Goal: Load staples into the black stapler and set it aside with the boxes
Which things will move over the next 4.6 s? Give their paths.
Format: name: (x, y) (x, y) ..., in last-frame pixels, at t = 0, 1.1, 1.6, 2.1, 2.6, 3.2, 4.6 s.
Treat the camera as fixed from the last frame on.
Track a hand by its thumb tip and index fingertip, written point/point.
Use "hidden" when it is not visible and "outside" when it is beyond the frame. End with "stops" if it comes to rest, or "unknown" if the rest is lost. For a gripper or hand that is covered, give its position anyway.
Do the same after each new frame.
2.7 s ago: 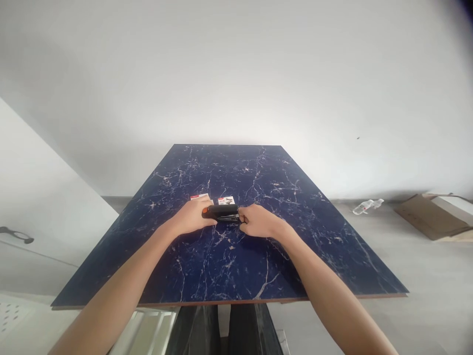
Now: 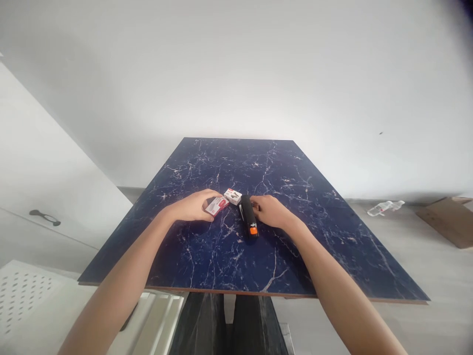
black stapler with orange tip: (248, 215) (249, 216) (247, 215) (247, 215) (248, 215) (247, 215) (307, 186)
small white box with dark print: (233, 196) (233, 196) (233, 196) (233, 196) (234, 195) (234, 201) (295, 181)
red and white staple box: (215, 205) (220, 208) (234, 219) (234, 219) (235, 220) (234, 221) (298, 193)
red and white staple box: (220, 207) (221, 216) (234, 229) (234, 229) (234, 231) (233, 232) (297, 199)
left hand: (216, 220)/(224, 196) (224, 225)/(227, 201) (235, 242)/(242, 205) (234, 235)/(242, 199) (228, 197)/(233, 183) (231, 205)/(238, 202) (302, 208)/(300, 173)
right hand: (254, 208)/(252, 211) (256, 213)/(254, 215) (258, 232)/(258, 229) (257, 230)/(257, 228) (257, 227)/(253, 223) (256, 223)/(252, 222) (308, 193)/(312, 197)

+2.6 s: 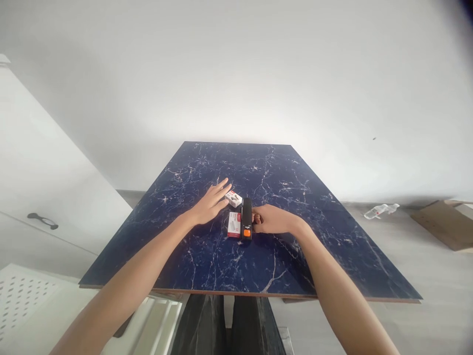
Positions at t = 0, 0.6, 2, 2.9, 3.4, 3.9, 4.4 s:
black stapler with orange tip: (247, 218) (246, 218) (304, 189) (320, 191) stops
small white box with dark print: (234, 198) (234, 204) (293, 185) (302, 185) stops
red and white staple box: (234, 223) (234, 223) (295, 197) (308, 195) stops
red and white staple box: (234, 234) (233, 234) (295, 202) (308, 202) stops
left hand: (229, 200)/(233, 186) (231, 208)/(238, 205) (299, 211)/(297, 177) (237, 202)/(239, 196) (243, 210)/(241, 198) stops
right hand: (256, 229)/(253, 225) (255, 226)/(251, 225) (305, 196)/(309, 201) (246, 204)/(239, 188) (242, 214)/(239, 197) (242, 215)/(239, 198) (243, 214)/(240, 194)

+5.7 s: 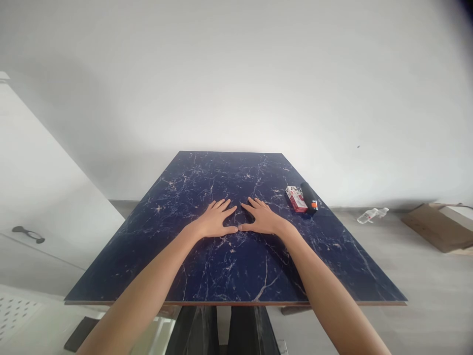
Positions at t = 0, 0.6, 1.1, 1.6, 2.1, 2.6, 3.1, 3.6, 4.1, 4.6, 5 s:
black stapler with orange tip: (309, 197) (309, 197) (306, 193) (237, 191) (173, 199) (179, 198) (185, 198) (186, 191) (177, 190) stops
small white box with dark print: (293, 191) (293, 191) (292, 191) (226, 190) (166, 190) (169, 187) stops
red and white staple box: (299, 201) (299, 201) (296, 202) (227, 202) hidden hidden hidden hidden hidden hidden hidden
red and white staple box: (299, 208) (299, 208) (296, 209) (227, 208) hidden hidden hidden hidden hidden hidden hidden
right hand: (239, 228)/(242, 203) (244, 215)/(244, 200) (303, 201)/(309, 198) (234, 197)/(239, 194) (177, 196)/(177, 198) (190, 195)/(182, 190) (199, 192)/(191, 188) (195, 192)/(190, 186) (190, 197)/(185, 190) stops

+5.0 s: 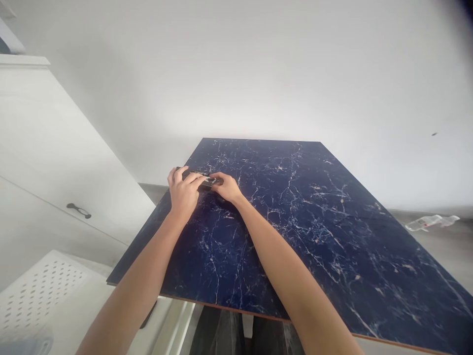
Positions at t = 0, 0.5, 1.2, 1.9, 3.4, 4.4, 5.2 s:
left hand: (194, 183)/(208, 178) (192, 185)/(203, 176) (193, 181)/(200, 170) (206, 187)/(207, 171) (224, 198)/(222, 192) (283, 235)/(283, 215) (283, 235)/(280, 213)
right hand: (214, 187)/(210, 178) (211, 184)/(208, 180) (226, 172)/(222, 166) (217, 181)/(206, 178) (286, 197)/(278, 197) (281, 244)/(276, 210) (279, 242)/(277, 209)

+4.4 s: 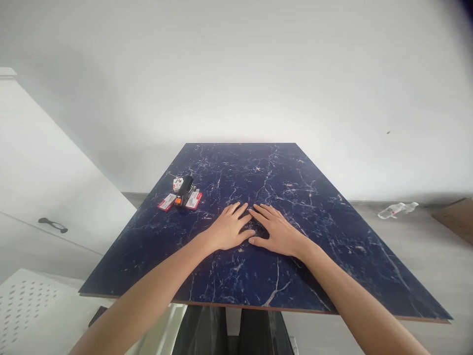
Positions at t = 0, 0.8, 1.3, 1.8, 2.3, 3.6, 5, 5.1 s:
black stapler with orange tip: (183, 191) (183, 191) (183, 191) (186, 186) (191, 189) (229, 212) (228, 212) (230, 216)
small white box with dark print: (177, 183) (177, 183) (177, 183) (179, 184) (188, 182) (234, 202) stops
red and white staple box: (194, 199) (194, 199) (194, 199) (194, 199) (198, 201) (233, 245) stops
left hand: (254, 232)/(256, 214) (254, 232)/(254, 212) (252, 231)/(253, 213) (187, 185)/(183, 175) (193, 198)/(196, 187) (227, 225)/(225, 207) (230, 220)/(227, 214) (231, 223)/(228, 216)
right hand: (252, 240)/(249, 210) (251, 239)/(250, 209) (253, 235)/(251, 212) (255, 230)/(251, 214) (256, 227)/(252, 214) (261, 233)/(256, 230) (256, 236)/(260, 237) (258, 234)/(262, 236)

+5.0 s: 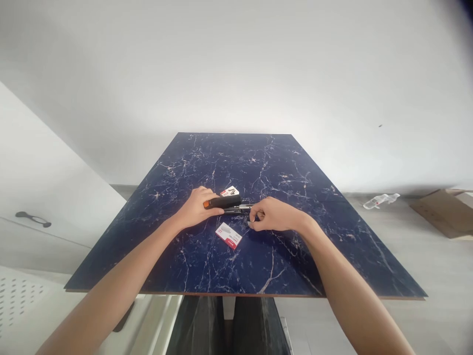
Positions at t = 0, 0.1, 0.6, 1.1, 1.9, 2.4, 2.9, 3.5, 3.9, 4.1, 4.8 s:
black stapler with orange tip: (223, 203) (225, 207) (227, 208) (226, 208) (227, 208) (226, 209) (227, 208) (225, 210) (223, 207) (226, 206) (244, 203)
silver strip of staples: (251, 224) (252, 224) (247, 212) (249, 212) (249, 214) (252, 210) (249, 211) hidden hidden hidden hidden
left hand: (225, 212)/(222, 205) (226, 215)/(223, 208) (226, 216)/(224, 208) (226, 216)/(223, 209) (225, 216)/(223, 208) (225, 216)/(224, 208) (225, 216)/(224, 208) (215, 219)/(219, 201) (217, 219)/(221, 202) (223, 220)/(226, 193) (233, 249)/(232, 230)
right hand: (252, 226)/(255, 228) (253, 225)/(257, 227) (255, 215)/(256, 215) (253, 216)/(250, 213) (250, 221)/(250, 215) (253, 214)/(252, 210) (251, 217)/(252, 211) (255, 221)/(257, 221) (246, 219)/(246, 217) (246, 214)/(244, 211) (241, 204)/(244, 187)

